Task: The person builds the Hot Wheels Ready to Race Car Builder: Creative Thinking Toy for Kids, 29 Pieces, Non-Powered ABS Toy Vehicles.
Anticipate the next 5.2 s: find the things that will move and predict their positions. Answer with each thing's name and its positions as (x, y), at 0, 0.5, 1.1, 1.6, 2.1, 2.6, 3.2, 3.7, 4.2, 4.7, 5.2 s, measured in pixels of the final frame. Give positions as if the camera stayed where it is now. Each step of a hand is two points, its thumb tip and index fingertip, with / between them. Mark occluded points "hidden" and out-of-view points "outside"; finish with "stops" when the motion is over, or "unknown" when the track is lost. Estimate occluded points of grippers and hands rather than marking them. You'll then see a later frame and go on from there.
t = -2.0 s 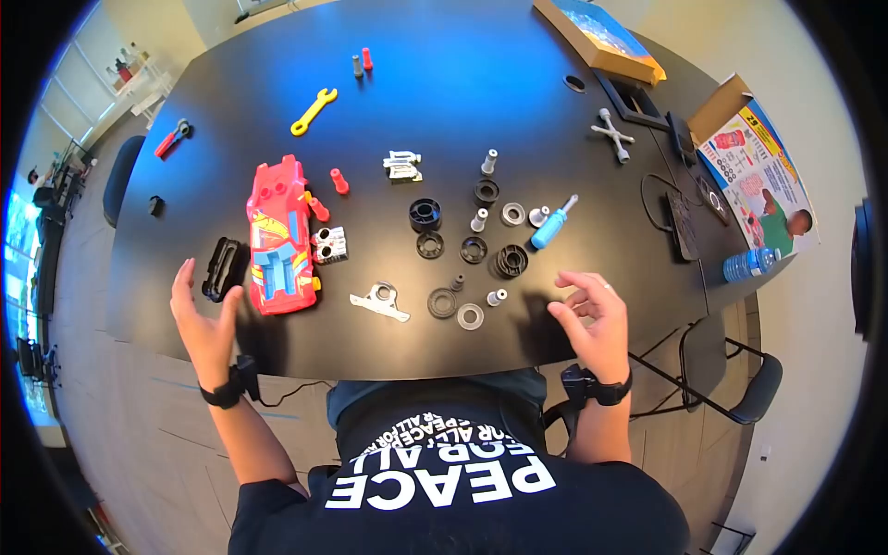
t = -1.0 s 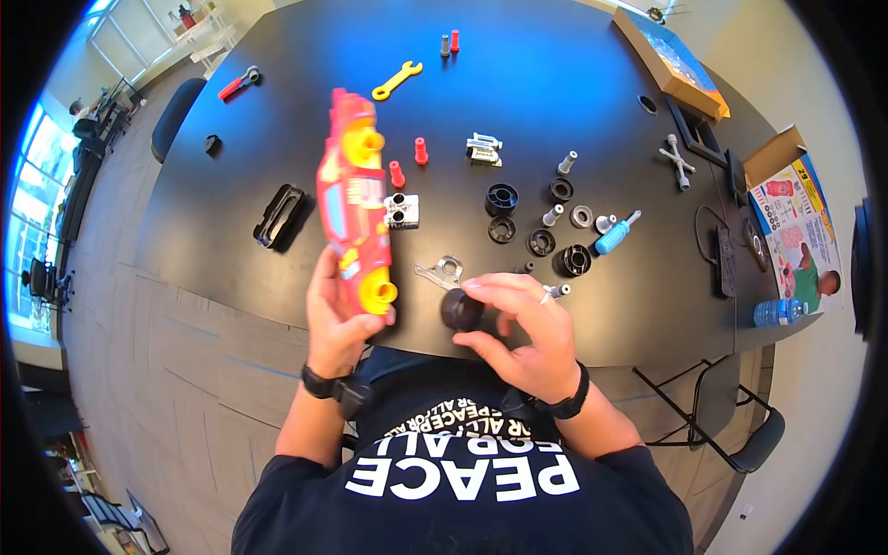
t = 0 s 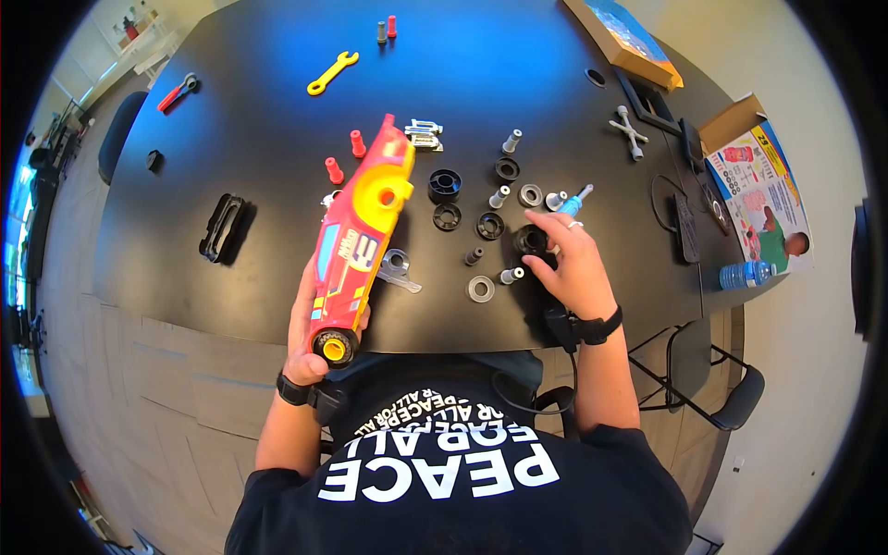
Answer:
red toy car body: (359, 240) (386, 289) (302, 242) (356, 232) (355, 231) (356, 233) (358, 235) (357, 236) (357, 238) (377, 245) (355, 238)
small black wheel: (334, 347) (339, 374) (323, 342) (378, 326) (380, 323) (382, 328) (377, 325) (382, 329) (382, 333) (388, 345) (378, 333)
large black wheel: (531, 241) (453, 275) (301, 186) (366, 172) (363, 172) (368, 173) (369, 172) (371, 175) (372, 177) (404, 188) (369, 175)
gray hubcap ring: (480, 289) (479, 288) (478, 287) (437, 304) (416, 321) (411, 324) (399, 330) (388, 331) (387, 334) (392, 345) (380, 334)
left hand: (317, 360)/(326, 241) (324, 386)/(351, 255) (320, 374)/(296, 238) (381, 345)/(317, 228) (383, 342)/(311, 227) (387, 349)/(311, 229) (382, 347)/(315, 227) (382, 351)/(314, 228) (382, 358)/(318, 227) (397, 355)/(328, 228) (386, 352)/(315, 231)
right hand: (530, 255)/(526, 211) (464, 292)/(458, 239) (472, 317)/(465, 284) (444, 318)/(428, 295) (415, 343)/(411, 295) (410, 345)/(401, 296) (396, 352)/(387, 300) (399, 355)/(388, 292) (392, 351)/(379, 314) (406, 355)/(376, 329) (413, 357)/(417, 314)

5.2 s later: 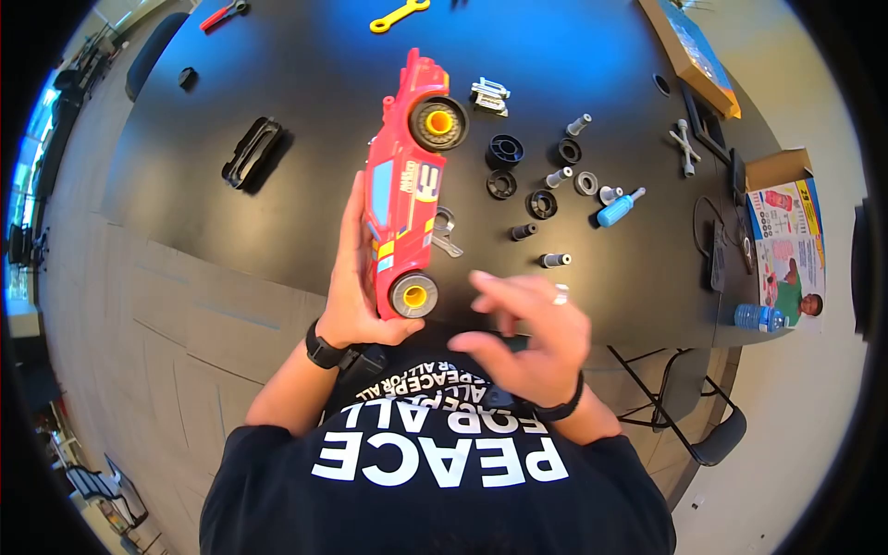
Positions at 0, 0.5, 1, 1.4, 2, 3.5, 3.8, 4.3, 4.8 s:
red toy car body: (405, 186) (388, 181) (398, 189) (384, 181) (379, 180) (392, 182) (382, 179) stops
small black wheel: (413, 294) (407, 290) (427, 302) (411, 290) (421, 282) (439, 284) (431, 279) (432, 280) (438, 284)
large black wheel: (438, 122) (414, 116) (431, 130) (406, 116) (398, 112) (430, 119) (411, 113) stops
gray hubcap ring: (413, 296) (409, 292) (430, 304) (412, 291) (423, 284) (443, 285) (435, 280) (436, 281) (441, 285)
silver toy bolt: (555, 259) (561, 253) (440, 312) (417, 297) (432, 288) (451, 287) (443, 282) (443, 285) (448, 290)
blue toy screwdriver: (619, 208) (619, 208) (619, 208) (615, 212) (627, 304) (479, 312) (489, 310) (501, 311) (484, 312)
left hand: (422, 317)/(363, 170) (419, 314)/(352, 173) (435, 317)/(343, 173) (423, 313)/(344, 175) (436, 305)/(331, 174) (453, 303)/(334, 176) (444, 298)/(329, 175) (445, 298)/(327, 175) (451, 322)/(320, 180)
right hand: (454, 329)/(473, 283) (548, 283)/(547, 248) (445, 319)/(426, 286) (612, 227)/(610, 192) (662, 342)/(692, 293) (480, 353)/(490, 328) (498, 334)/(506, 297) (496, 327)/(483, 262) (502, 329)/(497, 290)

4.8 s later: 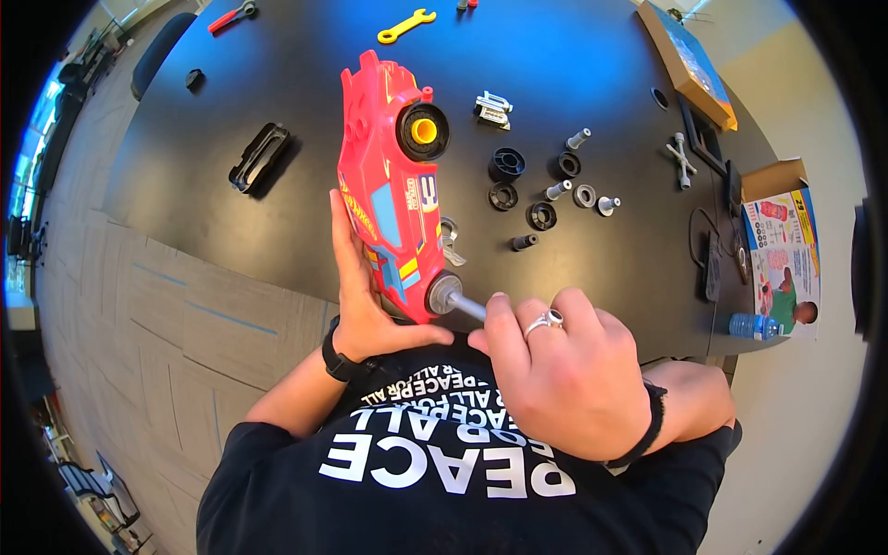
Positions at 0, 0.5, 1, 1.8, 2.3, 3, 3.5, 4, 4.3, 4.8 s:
red toy car body: (393, 190) (388, 172) (361, 221) (382, 224) (366, 219) (382, 224) stops
small black wheel: (443, 291) (445, 275) (405, 336) (391, 339) (374, 336) (382, 337) stops
large black wheel: (423, 132) (425, 123) (377, 204) (412, 192) (392, 190) (415, 190) (424, 195) (428, 200) (427, 197) (420, 198)
gray hubcap ring: (445, 293) (448, 277) (403, 343) (391, 344) (375, 340) (383, 341) stops
silver toy bolt: (452, 297) (455, 283) (404, 349) (392, 348) (376, 345) (384, 346) stops
blue toy screwdriver: (488, 318) (499, 299) (571, 254) (605, 199) (579, 220) (611, 199) (510, 149) (506, 157) (484, 172) (562, 220)
dark gray toy bolt: (523, 243) (523, 243) (523, 243) (550, 200) (516, 208) stops
black hubcap ring: (541, 216) (541, 216) (541, 216) (541, 216) (543, 209) (551, 197) (427, 183) (428, 195) (425, 191) (421, 199)
left hand: (455, 328)/(330, 187) (441, 294)/(346, 178) (389, 328)/(373, 220) (377, 308)/(370, 218) (355, 303)/(368, 220) (365, 304)/(368, 214) (373, 313)/(373, 205) (376, 317)/(374, 207) (377, 315)/(373, 206) (367, 312)/(364, 207)
right hand: (505, 334)/(501, 297) (517, 337)/(514, 306) (535, 269)/(548, 229) (552, 208)/(560, 184) (547, 229)/(554, 211) (557, 200)/(559, 170) (440, 181)/(448, 156) (435, 192)/(451, 156) (421, 212)/(429, 150) (538, 231)/(544, 203)

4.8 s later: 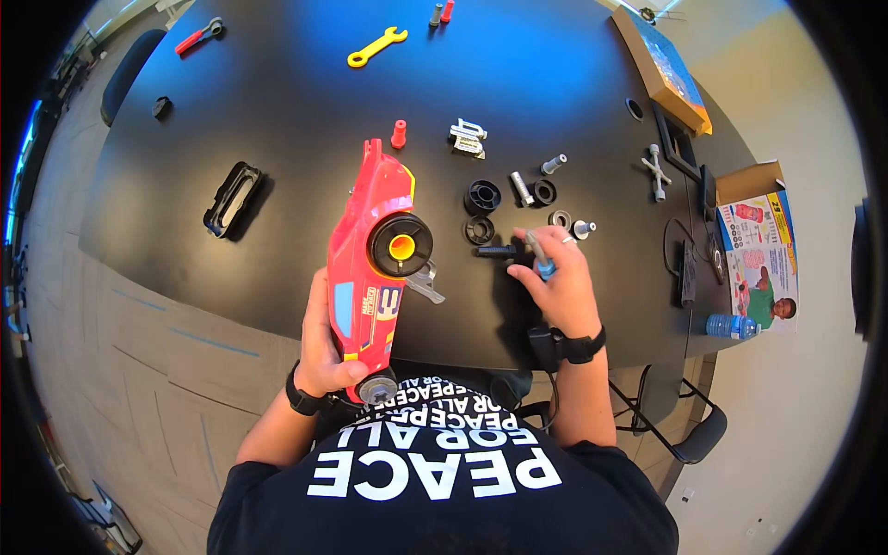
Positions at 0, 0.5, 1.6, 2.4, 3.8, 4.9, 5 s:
red toy car body: (369, 276) (378, 271) (388, 264) (393, 266) (400, 269) (380, 335) (371, 309)
small black wheel: (376, 384) (393, 380) (419, 371) (424, 374) (423, 381) hidden hidden
large black wheel: (400, 246) (417, 231) (433, 226) (445, 232) (454, 245) hidden hidden
gray hubcap ring: (377, 388) (396, 381) (424, 371) (428, 374) (428, 381) hidden hidden
silver toy bolt: (379, 393) (399, 384) (426, 372) (431, 375) (431, 382) hidden hidden
blue toy screwdriver: (540, 258) (553, 287) (538, 239) (530, 261) (551, 281) (585, 303) (598, 250)
dark gray toy bolt: (495, 251) (468, 250) (448, 226) (457, 234) (466, 247) hidden hidden
black hubcap ring: (401, 247) (420, 232) (439, 225) (451, 233) (460, 245) hidden hidden
left hand: (359, 367)/(343, 251) (384, 357)/(355, 255) (422, 345)/(350, 257) (428, 349)/(353, 260) (428, 356)/(356, 263) (319, 414)/(313, 320) (304, 389)/(289, 305)
right hand: (515, 264)/(520, 236) (502, 267)/(504, 227) (553, 252)/(547, 208) (540, 276)/(560, 183) (519, 299)/(553, 257) (523, 312)/(554, 306) (560, 226)/(551, 235)

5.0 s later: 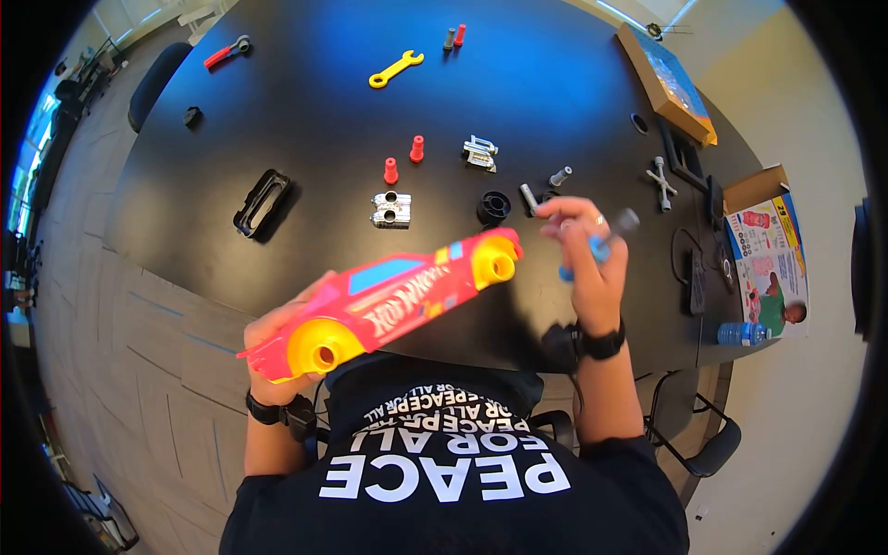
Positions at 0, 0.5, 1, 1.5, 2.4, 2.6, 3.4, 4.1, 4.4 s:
red toy car body: (388, 301) (366, 242) (421, 234) (401, 229) (420, 249) (419, 251) (420, 248) (419, 263) (427, 267)
blue toy screwdriver: (597, 247) (523, 190) (478, 319) (501, 242) (479, 282) (469, 284) (452, 296) (437, 320) (439, 327)
large black wheel: (493, 208) (504, 192) (423, 299) (384, 281) (420, 296) (422, 298) (416, 297) (411, 313) (413, 310)
black hubcap ring: (490, 238) (490, 238) (488, 243) (487, 247) (416, 299) (419, 299) (415, 297) (411, 314) (410, 313)
left hand: (321, 371)/(312, 295) (338, 348)/(310, 278) (417, 331)/(373, 277) (391, 315)/(354, 267) (407, 322)/(378, 273) (408, 322)/(379, 273) (411, 322)/(379, 272) (405, 329)/(377, 276) (403, 337)/(382, 270)
right hand: (560, 225)/(554, 235) (498, 205)/(505, 162) (423, 335)/(433, 271) (483, 261)/(492, 228) (444, 280)/(433, 267) (434, 289)/(426, 274) (418, 308)/(418, 268) (391, 351)/(425, 294) (395, 344)/(428, 295)

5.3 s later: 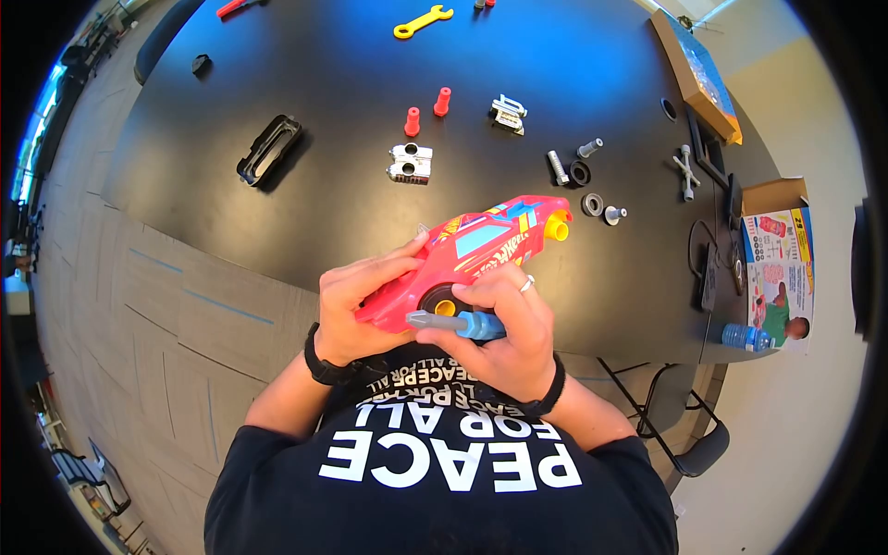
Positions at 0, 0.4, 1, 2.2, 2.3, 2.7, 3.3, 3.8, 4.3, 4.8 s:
red toy car body: (465, 257) (456, 236) (365, 198) (424, 208) (412, 203) (428, 206) (432, 210) stops
blue toy screwdriver: (466, 323) (546, 322) (619, 204) (511, 299) (531, 281) (547, 292) (544, 302) (540, 307) (536, 304) (535, 314)
large black wheel: (444, 305) (442, 298) (321, 283) (428, 281) (421, 273) (442, 271) (453, 275) stops
black hubcap ring: (444, 308) (443, 301) (317, 286) (432, 282) (426, 274) (447, 272) (457, 276) stops
silver toy bolt: (558, 168) (558, 168) (558, 168) (442, 291) (435, 276) (457, 272) (467, 278) stops
left hand: (435, 316)/(422, 255) (438, 313)/(405, 232) (360, 321)/(278, 222) (423, 292)/(381, 228) (414, 278)/(371, 214) (418, 281)/(395, 217) (407, 273)/(416, 220) (405, 269)/(416, 219) unknown
right hand: (430, 328)/(460, 288) (551, 327)/(556, 300) (594, 190)/(607, 204) (471, 294)/(486, 262) (492, 292)/(517, 253) (557, 303)/(547, 259) (541, 314)/(570, 239) (549, 300)/(570, 223) (523, 322)/(550, 232) (534, 310)/(555, 229)

